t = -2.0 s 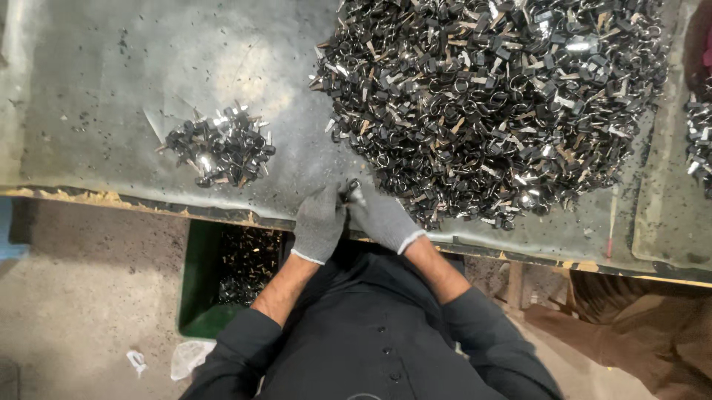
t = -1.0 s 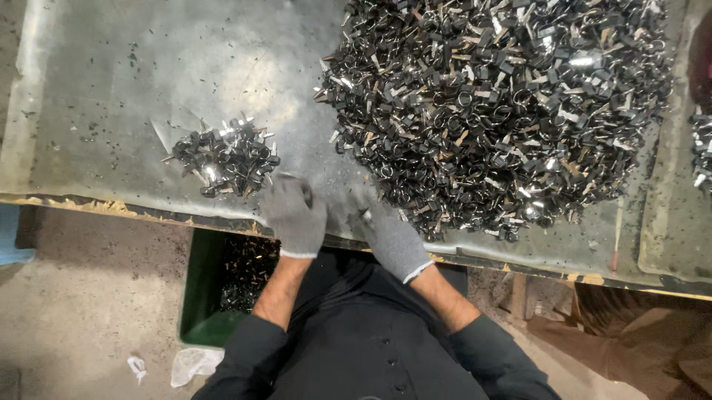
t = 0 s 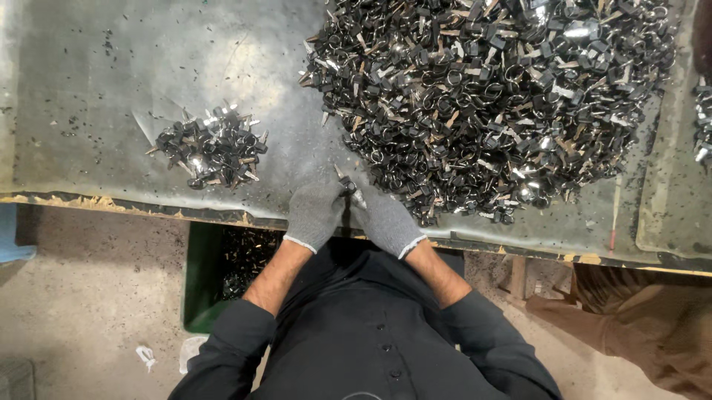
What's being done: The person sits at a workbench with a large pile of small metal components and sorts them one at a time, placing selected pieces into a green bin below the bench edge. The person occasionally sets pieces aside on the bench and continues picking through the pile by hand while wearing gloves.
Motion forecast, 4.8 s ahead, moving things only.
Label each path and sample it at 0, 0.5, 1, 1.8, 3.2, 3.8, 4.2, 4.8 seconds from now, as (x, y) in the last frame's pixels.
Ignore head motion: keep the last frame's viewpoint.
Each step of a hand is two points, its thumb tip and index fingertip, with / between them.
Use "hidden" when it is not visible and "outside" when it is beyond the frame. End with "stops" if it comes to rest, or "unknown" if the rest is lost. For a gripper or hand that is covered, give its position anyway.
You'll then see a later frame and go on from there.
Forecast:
black-headed keys on a ring: (345, 182) (346, 189) (351, 188) (352, 191) (355, 194) (357, 187) (349, 164) (350, 180)
small metal trimming blade: (358, 198) (359, 202) (355, 196) (356, 195) (352, 205) (356, 211) (359, 214) (355, 194)
left hand: (345, 197)/(345, 188) (348, 193)/(341, 172) (345, 193)/(350, 181) (347, 193)/(348, 188) (345, 204)/(340, 203) (363, 191)/(352, 170) (359, 180)/(359, 175) (339, 195)/(339, 185)
right hand: (349, 208)/(350, 178) (365, 209)/(364, 172) (358, 198)/(366, 194) (366, 199)/(373, 184) (349, 213)/(356, 203) (364, 225)/(362, 207) (357, 227)/(356, 180) (346, 205)/(355, 189)

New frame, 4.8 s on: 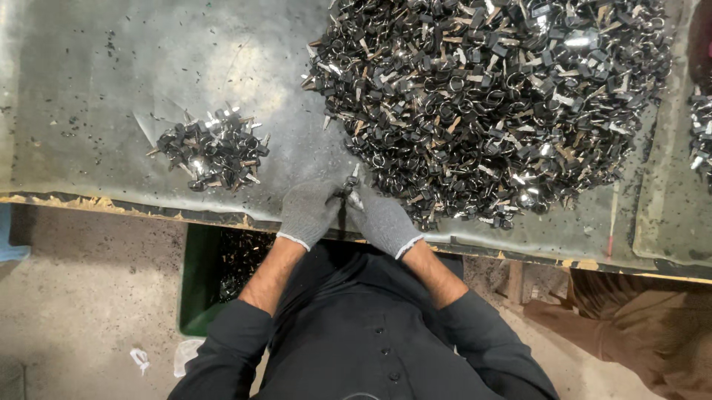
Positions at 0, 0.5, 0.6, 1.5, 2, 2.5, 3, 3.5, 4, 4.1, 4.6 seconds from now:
black-headed keys on a ring: (350, 183) (352, 185) (351, 186) (345, 187) (351, 184) (347, 197) (352, 195) (255, 174) stops
black-headed keys on a ring: hidden hidden hidden hidden hidden hidden hidden (369, 182) (356, 196) (352, 189) (360, 190)
small metal trimming blade: (355, 198) (354, 198) (354, 198) (353, 199) (344, 202) (360, 212) (376, 221) (390, 230) (364, 207) (368, 211) (369, 204)
left hand: (340, 198)/(339, 189) (344, 196)/(346, 184) (343, 195)/(344, 186) (343, 199)/(347, 186) (335, 202)/(345, 183) (343, 209)/(338, 205) (345, 208)/(338, 205) (382, 188)/(372, 169) (363, 200)/(366, 183) (351, 200)/(354, 174) (348, 201)/(352, 187)
right hand: (346, 208)/(355, 192) (360, 203)/(362, 198) (357, 202)/(365, 196) (352, 199)/(351, 175) (340, 207)/(345, 199) (361, 214)/(364, 211) (359, 211)/(368, 200) (387, 236)/(397, 222) (363, 221)/(369, 206) (356, 207)/(361, 184) (353, 206)/(362, 191)

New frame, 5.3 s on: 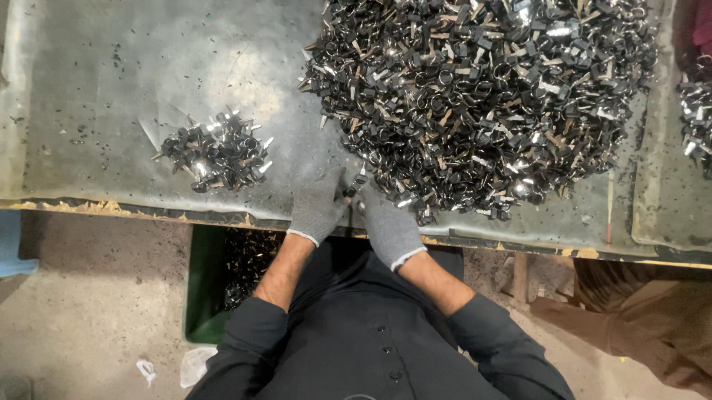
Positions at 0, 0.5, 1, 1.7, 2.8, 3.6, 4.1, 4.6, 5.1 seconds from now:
small metal trimming blade: (362, 207) (363, 197) (361, 197) (369, 192) (363, 203) (354, 197) (356, 197) (361, 201) (367, 206)
left hand: (349, 192)/(349, 169) (351, 195)/(350, 190) (348, 198)/(353, 185) (347, 195)/(345, 174) (350, 210)/(336, 215) (345, 196)/(347, 180) (345, 196)/(347, 182) (341, 197)/(354, 176) (350, 205)/(342, 198)
right hand: (367, 209)/(373, 179) (359, 208)/(366, 178) (366, 201)/(359, 159) (354, 197)/(369, 187) (358, 211)/(360, 173) (356, 196)/(367, 175) (354, 206)/(361, 174) (354, 199)/(356, 187) (360, 213)/(362, 177)

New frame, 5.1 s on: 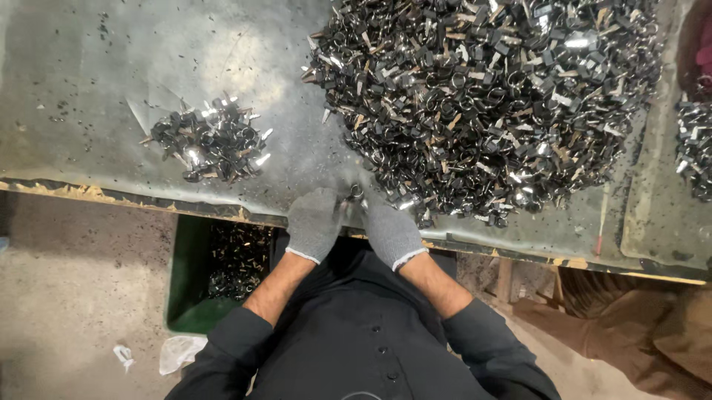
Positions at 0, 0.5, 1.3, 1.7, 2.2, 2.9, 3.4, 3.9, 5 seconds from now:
black-headed keys on a ring: (355, 192) (352, 194) (266, 164) stops
small metal trimming blade: (364, 204) (357, 199) (363, 198) (360, 196) (362, 201) (366, 208) (362, 204) (360, 197) (357, 191)
left hand: (347, 202)/(339, 195) (346, 203)/(344, 198) (348, 188)/(351, 182) (347, 193)/(356, 163) (347, 188)/(354, 166) (359, 197)/(360, 187) (354, 191)/(355, 174) stops
right hand: (356, 211)/(361, 174) (359, 201)/(370, 175) (366, 211)/(373, 204) (351, 204)/(362, 183) (366, 199)/(369, 189) (360, 214)/(367, 188) (362, 213)/(360, 202) (354, 202)/(370, 194) (359, 189)/(367, 184)

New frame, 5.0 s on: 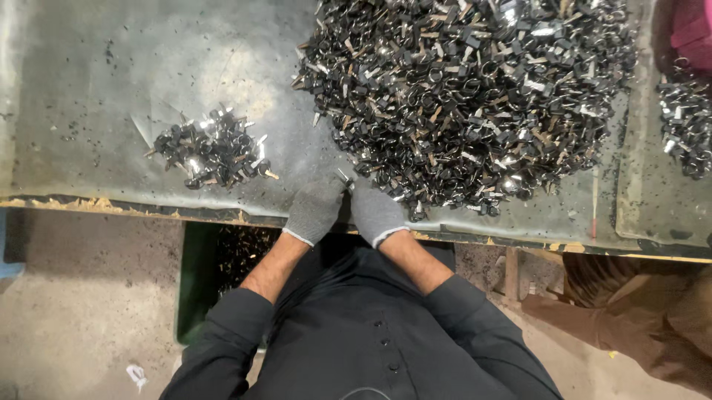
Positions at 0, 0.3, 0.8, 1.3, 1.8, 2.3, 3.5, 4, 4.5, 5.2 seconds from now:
black-headed keys on a ring: (348, 182) (348, 182) (348, 182) (348, 186) (351, 185) (340, 188) (273, 173) stops
left hand: (347, 188)/(349, 177) (347, 189)/(348, 176) (340, 192)/(350, 178) (342, 196)/(338, 188) (336, 200)/(346, 185) (325, 188)/(329, 180) (341, 194)/(344, 186) (344, 195)/(351, 184) (339, 196)/(340, 179) (342, 203)/(338, 199)
right hand: (354, 189)/(362, 184) (352, 192)/(360, 185) (344, 220)/(349, 201) (356, 207)/(359, 191) (352, 199)/(353, 195) (354, 207)/(360, 191) (358, 201)/(366, 195) (358, 200)/(362, 194) (354, 205)/(366, 175) (349, 209)/(364, 183)

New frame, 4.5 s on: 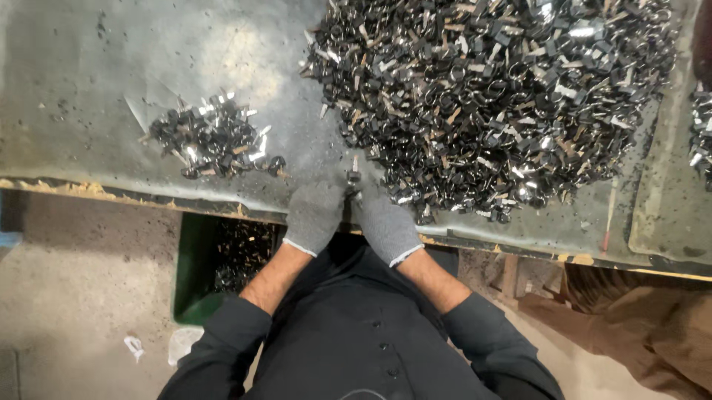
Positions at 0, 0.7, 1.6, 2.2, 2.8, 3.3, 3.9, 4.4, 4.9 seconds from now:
left hand: (343, 193)/(345, 175) (345, 200)/(341, 195) (343, 190)/(349, 174) (345, 183)/(357, 160) (342, 182)/(344, 172) (342, 187)/(358, 153) (349, 189)/(354, 173) (350, 186)/(355, 175) (353, 188)/(356, 166)
right hand: (358, 201)/(372, 171) (353, 205)/(369, 179) (353, 202)/(364, 158) (354, 192)/(362, 148) (343, 195)/(350, 168) (360, 190)/(359, 178) (360, 199)/(369, 171) (367, 188)/(373, 174) (356, 189)/(367, 181)

